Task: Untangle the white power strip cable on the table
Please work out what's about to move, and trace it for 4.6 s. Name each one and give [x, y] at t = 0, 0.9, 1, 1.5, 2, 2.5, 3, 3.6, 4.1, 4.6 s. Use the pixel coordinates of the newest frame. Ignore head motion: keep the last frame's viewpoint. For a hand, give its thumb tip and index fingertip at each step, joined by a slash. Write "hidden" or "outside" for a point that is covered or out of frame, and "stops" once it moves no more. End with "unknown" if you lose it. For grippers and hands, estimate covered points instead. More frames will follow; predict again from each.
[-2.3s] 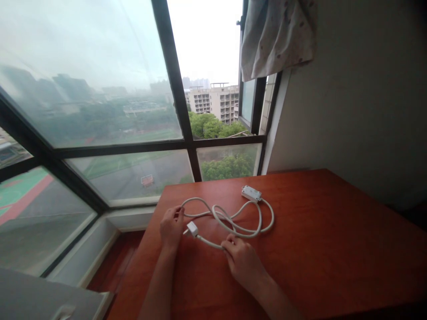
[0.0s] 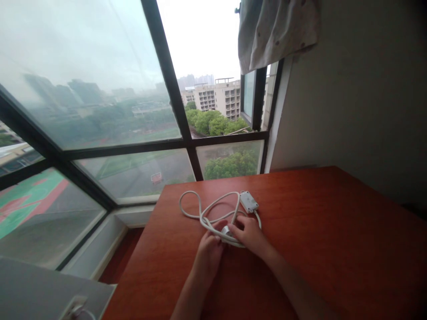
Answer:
white power strip with cable: [222, 218] [224, 229] [226, 229] [236, 222] [237, 220] [236, 223] [237, 222] [238, 223] [237, 222] [235, 216]
left hand: [221, 237]/[224, 223] [213, 243]/[213, 241] [213, 238]/[211, 233] [241, 243]/[239, 248] [276, 260]/[280, 261] [263, 249]/[265, 249] [262, 255]/[262, 249] [268, 272]/[266, 275] [192, 242]/[201, 246] [163, 181]/[161, 172]
right hand: [230, 224]/[231, 229] [267, 214]/[260, 207] [287, 219]/[279, 209] [327, 224]/[322, 217] [290, 227]/[286, 223] [270, 244]/[262, 221] [273, 225]/[271, 215] [276, 203]/[271, 198] [283, 212]/[278, 205] [306, 219]/[295, 209]

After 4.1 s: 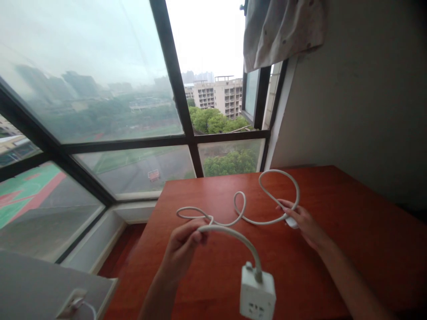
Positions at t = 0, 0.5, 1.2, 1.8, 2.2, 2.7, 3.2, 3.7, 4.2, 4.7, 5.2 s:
white power strip with cable: [240, 217] [238, 210] [247, 213] [246, 216] [243, 216] [246, 211] [244, 210] [250, 211] [252, 208] [249, 214] [251, 213]
left hand: [199, 234]/[207, 238] [169, 176]/[167, 167] [192, 179]/[187, 181] [213, 183]/[210, 189] [223, 206]/[226, 219] [258, 253]/[259, 235] [256, 250]/[257, 233] [260, 252]/[264, 237] [264, 269]/[273, 263] [262, 268]/[262, 262] [237, 233]/[237, 218]
right hand: [283, 208]/[278, 201] [305, 214]/[295, 205] [304, 210]/[298, 203] [292, 211]/[288, 207] [287, 211]/[284, 208] [290, 213]/[293, 209] [299, 211]/[304, 217] [302, 209]/[310, 212] [249, 206]/[251, 214] [283, 197]/[276, 195] [294, 212]/[290, 210]

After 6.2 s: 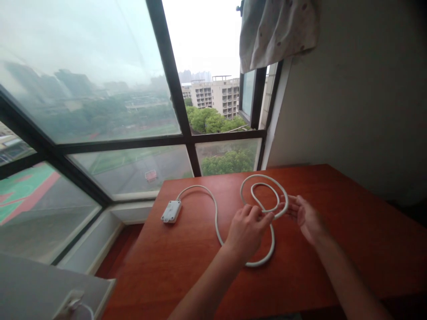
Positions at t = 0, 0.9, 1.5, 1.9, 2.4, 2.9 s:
white power strip with cable: [250, 212] [252, 211] [237, 206] [235, 208] [234, 214] [234, 214]
left hand: [265, 225]/[276, 215] [257, 265]/[256, 262] [261, 246]/[260, 244] [261, 245]/[260, 243] [255, 241]/[257, 239] [251, 244]/[253, 243]
right hand: [293, 197]/[281, 199] [284, 202]/[285, 200] [242, 205]/[241, 202] [245, 206]/[243, 203] [243, 209]/[250, 221] [256, 207]/[255, 211]

